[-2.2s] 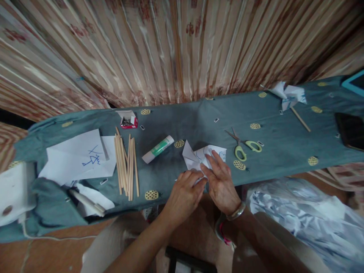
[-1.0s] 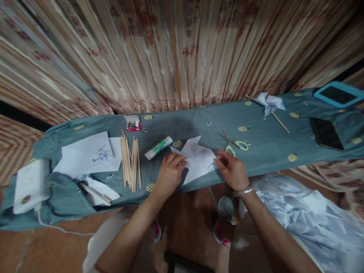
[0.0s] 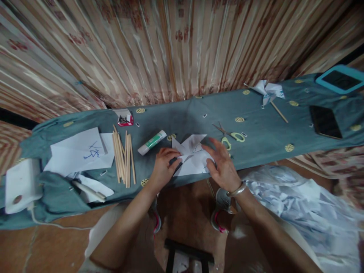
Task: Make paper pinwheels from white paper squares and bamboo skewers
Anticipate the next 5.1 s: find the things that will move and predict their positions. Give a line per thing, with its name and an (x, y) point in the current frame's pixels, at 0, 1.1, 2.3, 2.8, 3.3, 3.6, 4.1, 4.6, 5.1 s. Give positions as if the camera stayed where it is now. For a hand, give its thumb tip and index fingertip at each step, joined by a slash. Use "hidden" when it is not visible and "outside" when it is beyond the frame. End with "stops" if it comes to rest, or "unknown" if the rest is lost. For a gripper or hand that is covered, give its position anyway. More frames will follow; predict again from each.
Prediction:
left hand: (181, 159)/(182, 157) (186, 154)/(187, 155) (188, 154)/(188, 156) (188, 154)/(187, 156) (191, 155)/(193, 155) stops
right hand: (209, 160)/(202, 147) (207, 162)/(197, 151) (206, 162)/(195, 151) (203, 161)/(193, 153) (204, 160)/(192, 153) (204, 159)/(191, 153) (220, 156)/(210, 152) (225, 167)/(213, 163) (217, 169)/(213, 164)

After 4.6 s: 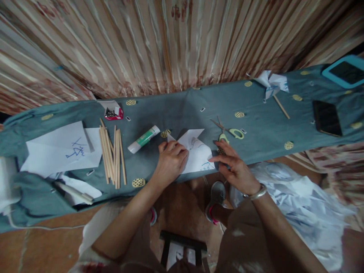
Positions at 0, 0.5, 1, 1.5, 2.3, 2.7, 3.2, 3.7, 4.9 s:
right hand: (222, 166)/(209, 162) (213, 168)/(209, 163) (213, 167)/(210, 166) (210, 165)/(208, 159) (200, 161)/(196, 158) (205, 162)/(197, 161) (199, 157)/(196, 158) (196, 156)/(192, 154) (195, 154)/(195, 155)

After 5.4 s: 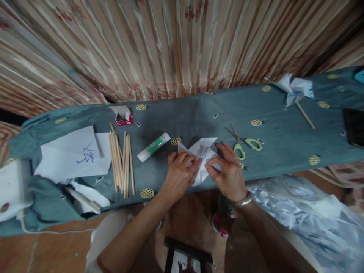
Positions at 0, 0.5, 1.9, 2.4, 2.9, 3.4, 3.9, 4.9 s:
white paper pinwheel being folded: (202, 159) (202, 159) (201, 158) (199, 159) (194, 160) (194, 159) (191, 161) (195, 156)
left hand: (199, 168)/(202, 161) (200, 167)/(201, 163) (198, 168)/(201, 162) (197, 169)/(200, 165) (189, 161)/(193, 157) (189, 160)/(193, 156) (177, 165)/(184, 162) (175, 159)/(188, 154)
right hand: (208, 163)/(208, 165) (208, 164)/(208, 165) (212, 167)/(198, 160) (206, 167)/(197, 161) (206, 169)/(198, 163) (205, 173)/(199, 162) (206, 169)/(197, 162) (206, 165)/(197, 160)

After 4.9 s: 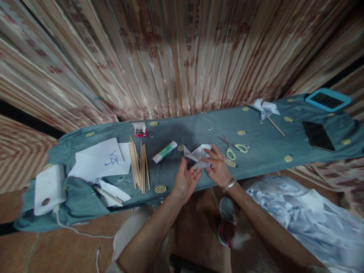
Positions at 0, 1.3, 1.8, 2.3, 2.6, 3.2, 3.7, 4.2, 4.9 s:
white paper pinwheel being folded: (197, 157) (194, 157) (194, 157) (194, 158) (195, 160) (192, 158) (170, 155) (108, 149) (113, 150)
left hand: (183, 158)/(192, 156) (194, 159)/(194, 156) (198, 160)/(195, 158) (198, 161)/(195, 159) (198, 162)/(195, 160) (192, 161)/(189, 159) (170, 158)/(167, 155) (109, 152)/(106, 151) (113, 153)/(109, 151)
right hand: (206, 165)/(199, 162) (191, 182)/(195, 159) (191, 181)/(194, 159) (196, 179)/(195, 160) (201, 177)/(195, 161) (209, 172)/(203, 155) (194, 156)/(192, 155) (139, 131)/(139, 131) (136, 130)/(137, 131)

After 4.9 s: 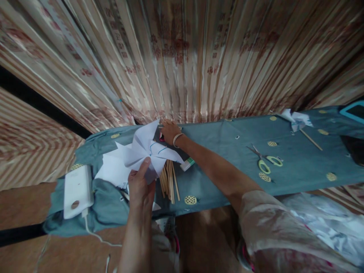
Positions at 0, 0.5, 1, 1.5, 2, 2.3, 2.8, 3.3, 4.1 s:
white paper pinwheel being folded: (149, 154) (147, 155) (198, 162) (212, 157) (215, 158) (213, 157) (216, 158) (217, 159) (220, 159)
left hand: (150, 157)/(144, 154) (148, 158)/(143, 157) (200, 165)/(192, 161) (214, 160)/(207, 156) (216, 162)/(210, 158) (215, 161)/(208, 158) (217, 162)/(212, 159) (219, 162)/(212, 157) (220, 163)/(216, 160)
right hand: (162, 134)/(161, 134) (174, 137)/(173, 138) (233, 174)/(230, 174) (233, 173)/(230, 171) (232, 174)/(230, 177) (240, 176)/(237, 176) (234, 174)/(234, 175) (234, 177)/(232, 179) (240, 182)/(237, 186)

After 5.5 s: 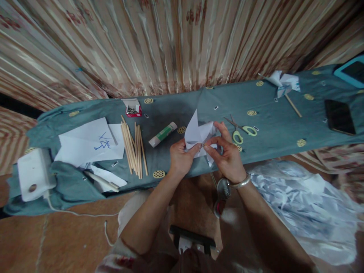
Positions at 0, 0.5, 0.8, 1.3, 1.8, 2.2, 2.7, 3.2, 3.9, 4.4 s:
white paper pinwheel being folded: (201, 140) (200, 139) (200, 140) (201, 141) (201, 141) (201, 140) (206, 144) stops
right hand: (206, 146)/(205, 147) (204, 147)/(205, 147) (204, 147)/(205, 147) (204, 147)/(204, 148) (204, 148)/(205, 149) (207, 146)/(212, 138) (211, 146)/(209, 148) (207, 148)/(209, 148) (207, 149)/(205, 147) (207, 149)/(208, 149)

